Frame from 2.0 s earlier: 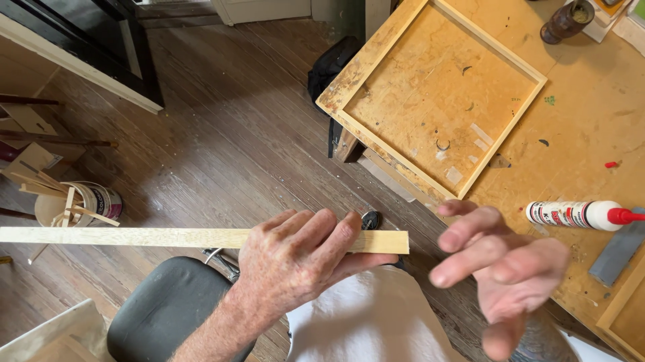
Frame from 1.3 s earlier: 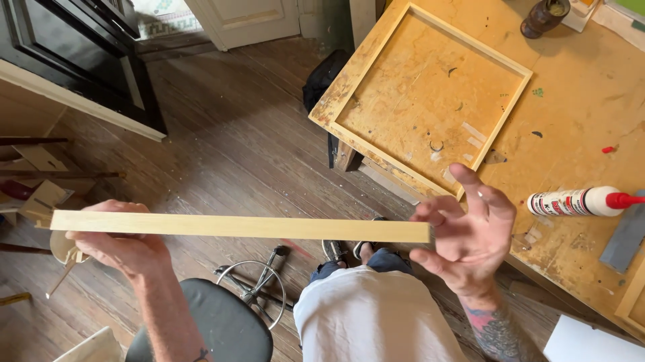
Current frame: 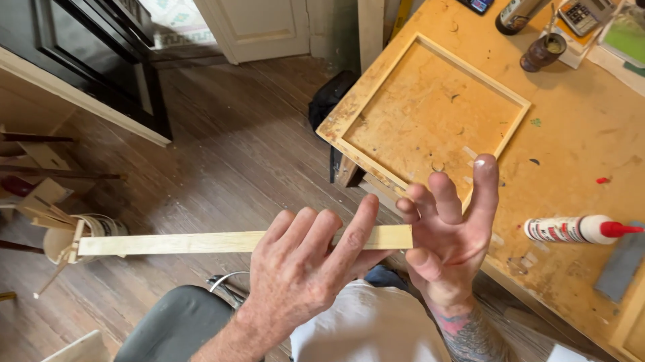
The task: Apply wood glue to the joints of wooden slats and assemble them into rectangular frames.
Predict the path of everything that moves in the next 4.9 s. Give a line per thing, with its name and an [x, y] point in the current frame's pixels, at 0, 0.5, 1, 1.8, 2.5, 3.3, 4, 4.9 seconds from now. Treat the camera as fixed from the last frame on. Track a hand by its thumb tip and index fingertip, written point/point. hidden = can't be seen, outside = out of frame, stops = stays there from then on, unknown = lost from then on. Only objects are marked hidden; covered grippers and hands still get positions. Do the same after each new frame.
light wooden rectangular frame: [245, 242] [255, 246] [274, 232] [283, 221] [268, 232] [303, 243] [302, 242] [303, 235]
white glue bottle with red nozzle: [572, 229] [572, 229] [572, 229] [594, 199] [610, 201] [576, 165] [581, 173] [636, 181]
left hand: [391, 243]/[371, 200] [404, 247]/[382, 198] [389, 246]/[389, 202] [378, 239]/[375, 210] [370, 232]/[360, 208] [428, 249]/[411, 219] [427, 247]/[414, 218] [424, 245]/[411, 214]
right hand: [417, 255]/[487, 165] [440, 321]/[425, 224] [559, 249]/[506, 214] [573, 200]/[623, 190] [568, 208]/[600, 178] outside/[603, 109] outside/[633, 99] outside

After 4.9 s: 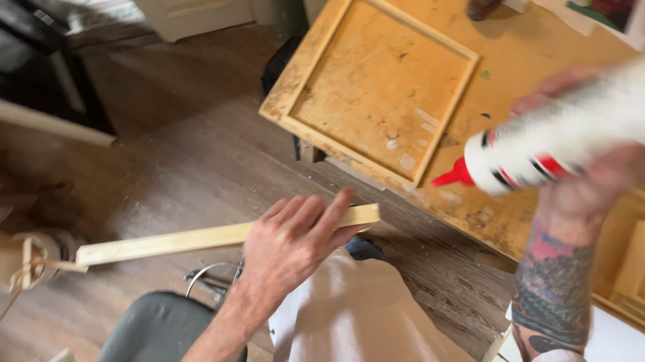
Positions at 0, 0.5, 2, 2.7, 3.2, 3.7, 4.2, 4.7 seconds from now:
light wooden rectangular frame: [230, 235] [232, 230] [213, 236] [202, 244] [200, 244] [201, 245] [196, 251] [194, 256]
white glue bottle with red nozzle: [559, 131] [517, 160] [496, 149] stops
left hand: [362, 224]/[345, 194] [344, 228]/[337, 194] [337, 244]/[327, 205] [335, 246]/[320, 206] [334, 245]/[318, 206] [336, 253]/[324, 213] [332, 250]/[317, 207] [335, 249]/[314, 208]
right hand: [573, 146]/[575, 89] [509, 163]/[510, 161] [374, 291]/[350, 231] [384, 317]/[362, 223] [440, 286]/[394, 200] [449, 298]/[371, 227] [409, 344]/[400, 236] [412, 347]/[415, 231]

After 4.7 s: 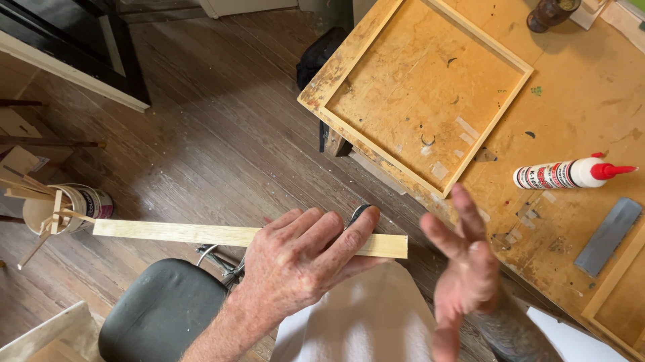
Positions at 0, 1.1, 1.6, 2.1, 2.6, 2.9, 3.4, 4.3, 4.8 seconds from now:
light wooden rectangular frame: [247, 237] [245, 242] [246, 243] [242, 243] [243, 242] [242, 242] [225, 247] [302, 223] [290, 232]
left hand: [386, 253]/[370, 208] [385, 257]/[372, 214] [385, 257]/[373, 214] [381, 256]/[368, 212] [380, 261]/[369, 218] [375, 264]/[368, 219] [355, 260]/[344, 217] [186, 225]/[198, 183] [90, 232]/[186, 151]
right hand: outside/[477, 249] [457, 349]/[409, 238] [482, 357]/[415, 245] [467, 351]/[405, 248] [473, 341]/[433, 234] [468, 350]/[434, 254] [449, 350]/[454, 252] [361, 250]/[388, 210] [360, 261]/[392, 233]

